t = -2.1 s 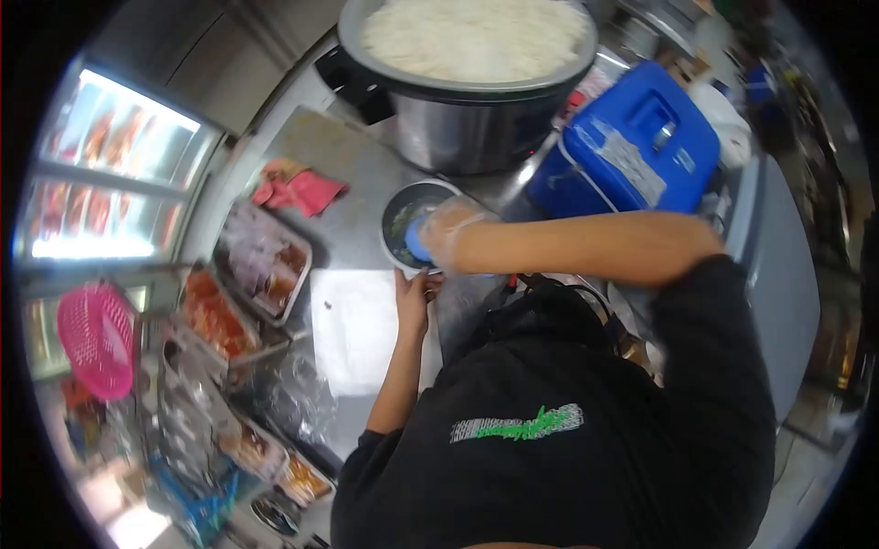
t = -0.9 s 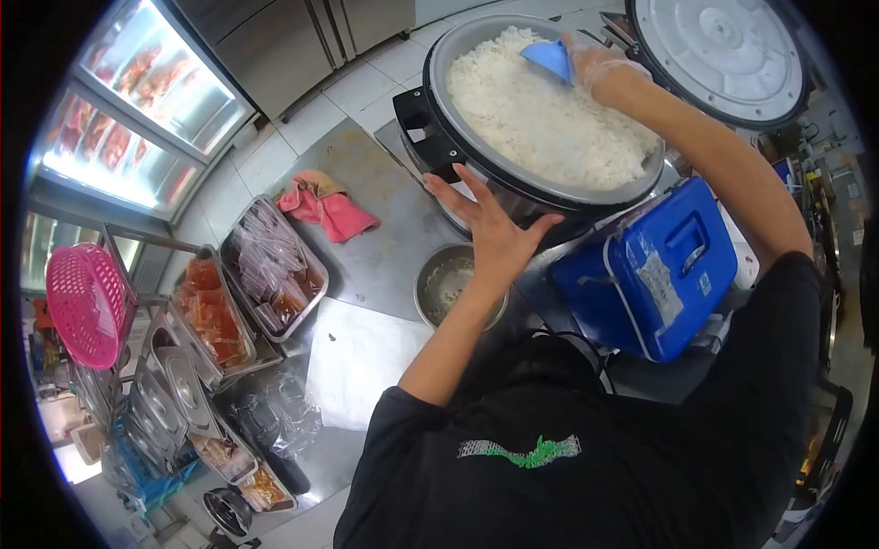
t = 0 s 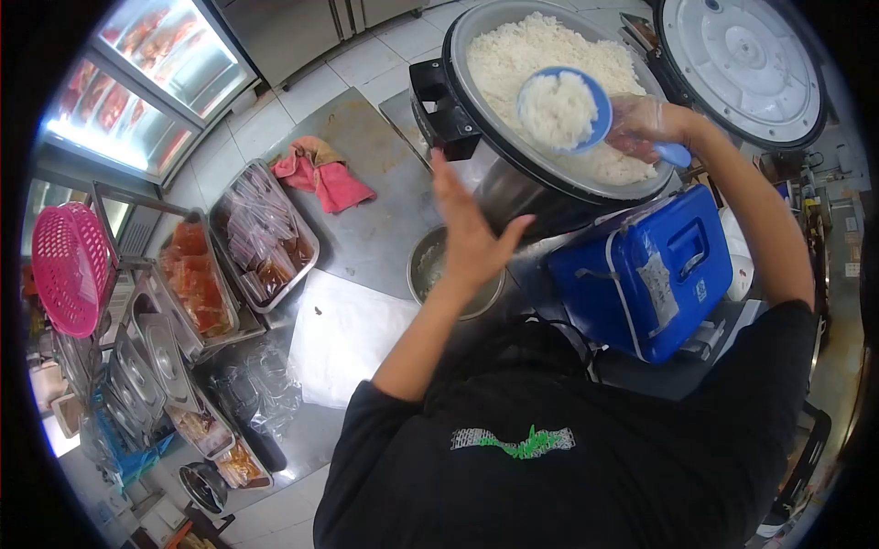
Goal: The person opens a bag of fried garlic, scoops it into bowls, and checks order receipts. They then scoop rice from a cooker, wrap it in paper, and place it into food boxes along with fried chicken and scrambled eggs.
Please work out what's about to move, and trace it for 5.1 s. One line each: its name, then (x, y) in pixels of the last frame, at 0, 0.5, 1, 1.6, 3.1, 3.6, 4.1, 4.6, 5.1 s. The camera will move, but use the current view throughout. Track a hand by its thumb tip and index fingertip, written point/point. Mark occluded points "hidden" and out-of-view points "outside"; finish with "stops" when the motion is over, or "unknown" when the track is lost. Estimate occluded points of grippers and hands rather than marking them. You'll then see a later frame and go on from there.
blue plastic rice scoop: (569, 110) (474, 262) (590, 76) (512, 101) (455, 267) (511, 44) (577, 157) (466, 264) (443, 279)
left hand: (528, 218)/(448, 161) (424, 296)/(407, 277) (429, 270)/(384, 243) (555, 196)/(426, 118) (428, 301)/(409, 281) (526, 208)/(437, 157) (549, 205)/(441, 160) (388, 334)/(373, 318) (348, 415)/(337, 408)
right hand: (610, 131)/(593, 126) (506, 290)/(491, 237) (649, 94)/(643, 44) (550, 102)/(534, 82) (523, 271)/(477, 226) (548, 43)/(539, 24) (615, 151)/(592, 130) (521, 251)/(485, 215) (489, 259)/(447, 242)

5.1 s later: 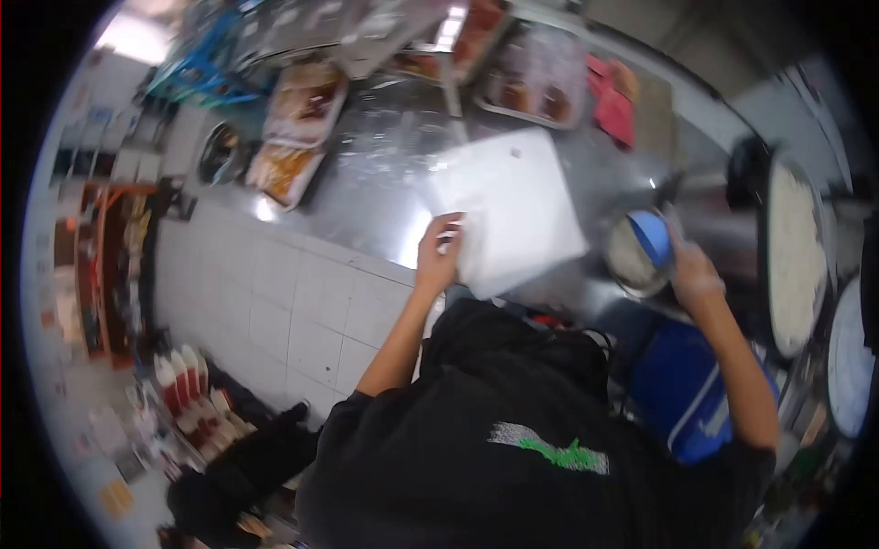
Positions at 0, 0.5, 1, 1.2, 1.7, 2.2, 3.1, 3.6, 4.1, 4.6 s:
blue plastic rice scoop: (650, 237) (430, 168) (366, 190) stops
silver foil seasoning bag: hidden (136, 74) (161, 29) (149, 27) (470, 250) (694, 297) (683, 279) (680, 290) (686, 260) (659, 293)
left hand: (461, 231)/(460, 216) (189, 137)/(190, 129) (154, 41)/(156, 40) (131, 47)/(139, 44) (485, 210)/(486, 218) (610, 235)/(604, 226) (607, 239)/(600, 233) (603, 242)/(596, 234) (602, 236)/(598, 236) (580, 236)/(580, 222)
right hand: (683, 262)/(673, 223) (446, 203)/(453, 186) (379, 190)/(394, 159) (370, 157)/(389, 138) (520, 259)/(484, 236) (676, 318)/(692, 334) (675, 297)/(706, 301) (676, 312)/(703, 315) (679, 284)/(705, 288) (658, 316)/(653, 299)

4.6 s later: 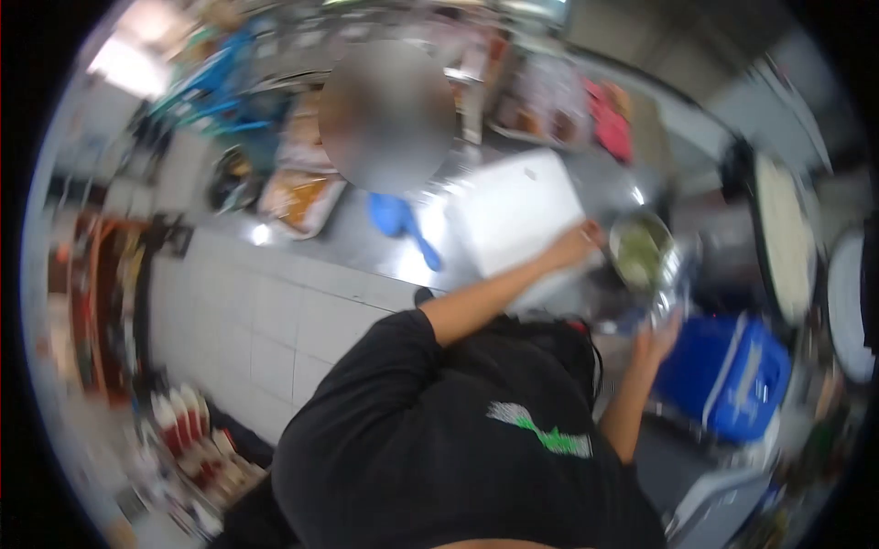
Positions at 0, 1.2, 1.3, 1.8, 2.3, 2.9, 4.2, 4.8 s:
blue plastic rice scoop: (393, 217) (415, 228) (438, 219) (652, 278) (657, 244) (650, 256) (620, 276) (621, 288)
small steel mixing bowl: (640, 250) (639, 251) (639, 251) (639, 251) (648, 242) (645, 255) (634, 276) (634, 275)
silver foil seasoning bag: (672, 285) (200, 54) (197, 46) (205, 40) stops
left hand: (598, 242)/(596, 231) (195, 60)/(186, 66) (199, 60)/(188, 68) (334, 148)/(337, 138) (622, 236)/(616, 226) (623, 248)/(619, 243) (603, 280)/(599, 275) (603, 281)/(599, 277)
right hand: (674, 306)/(667, 292) (430, 248)/(439, 216) (435, 250)/(448, 230) (644, 313)/(672, 295) (671, 267)/(674, 234) (669, 283)/(662, 244) (636, 304)/(631, 266) (643, 308)/(635, 270)

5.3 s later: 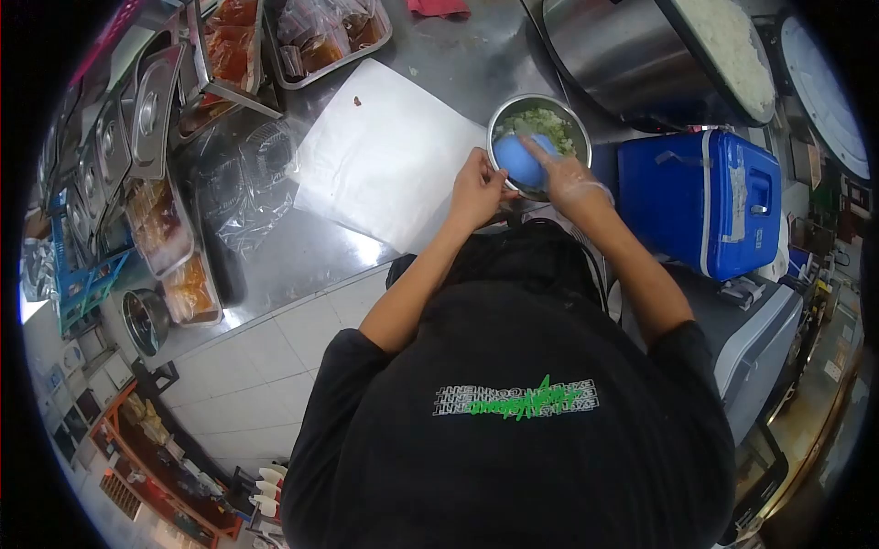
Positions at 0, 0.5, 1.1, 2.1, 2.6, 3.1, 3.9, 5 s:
blue plastic rice scoop: (523, 159) (536, 146) (533, 164) (544, 165) (539, 159) (546, 146) (546, 151) (536, 159)
small steel mixing bowl: (540, 145) (537, 149) (538, 161) (544, 171) (541, 160) (539, 159) (542, 159) (544, 152)
left hand: (504, 173)/(498, 169) (499, 176)/(494, 171) (498, 181)/(494, 176) (508, 190)/(501, 186) (505, 185)/(498, 182) (503, 184)/(496, 179) (510, 191)/(503, 184) (518, 183)/(510, 176)
right hand: (563, 178)/(528, 139) (578, 160)/(549, 121) (573, 185)/(540, 142) (567, 184)/(553, 139) (574, 184)/(551, 141) (576, 174)/(549, 127) (579, 173)/(559, 125) (565, 187)/(552, 178)

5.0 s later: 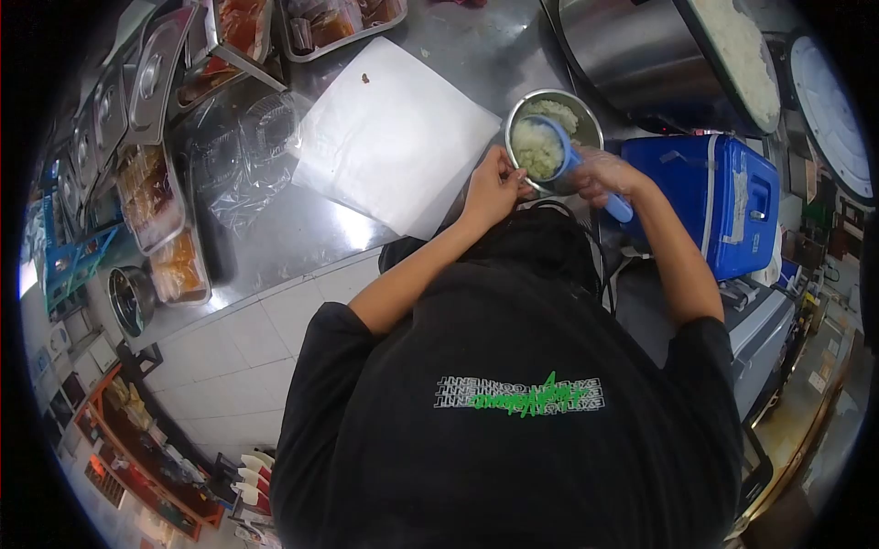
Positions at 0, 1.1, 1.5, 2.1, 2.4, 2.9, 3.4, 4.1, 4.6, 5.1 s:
blue plastic rice scoop: (544, 148) (433, 101) (423, 106) (458, 99) (549, 122) (551, 127) stops
left hand: (526, 170)/(518, 163) (318, 179)/(300, 163) (329, 154)/(294, 130) (327, 154)/(288, 128) (323, 145)/(299, 127) (311, 141)/(301, 129) (300, 161)/(281, 155) (298, 154)/(286, 149) (303, 160)/(302, 154) (348, 171)/(327, 172)
right hand: (573, 177)/(559, 169) (441, 145)/(446, 150) (426, 147)/(422, 113) (472, 122)/(477, 67) (561, 127)/(563, 94) (374, 66)/(374, 66) (421, 40)/(418, 32) (417, 67)/(403, 53) (375, 80)/(346, 61) (358, 90)/(343, 82)

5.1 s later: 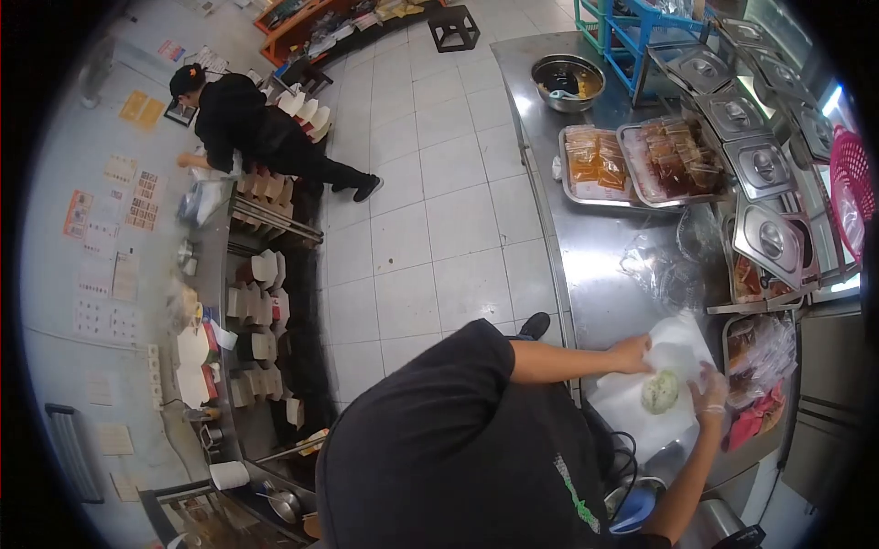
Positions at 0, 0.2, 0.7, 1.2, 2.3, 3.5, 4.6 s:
white wrapping paper sheet: (659, 388) (660, 384) (652, 374) (648, 385) (625, 384) (621, 384) (586, 359)
left hand: (645, 367)/(647, 348) (633, 370)/(632, 356) (642, 370)/(648, 384) (631, 390)/(634, 385) (612, 406)/(650, 404) (621, 379)/(634, 383) (583, 378)/(598, 349)
right hand: (697, 382)/(705, 373) (698, 384)/(702, 376) (648, 404)/(656, 390) (638, 405)/(643, 396) (648, 414)/(656, 411) (642, 420)/(645, 417) (608, 410)/(627, 386)

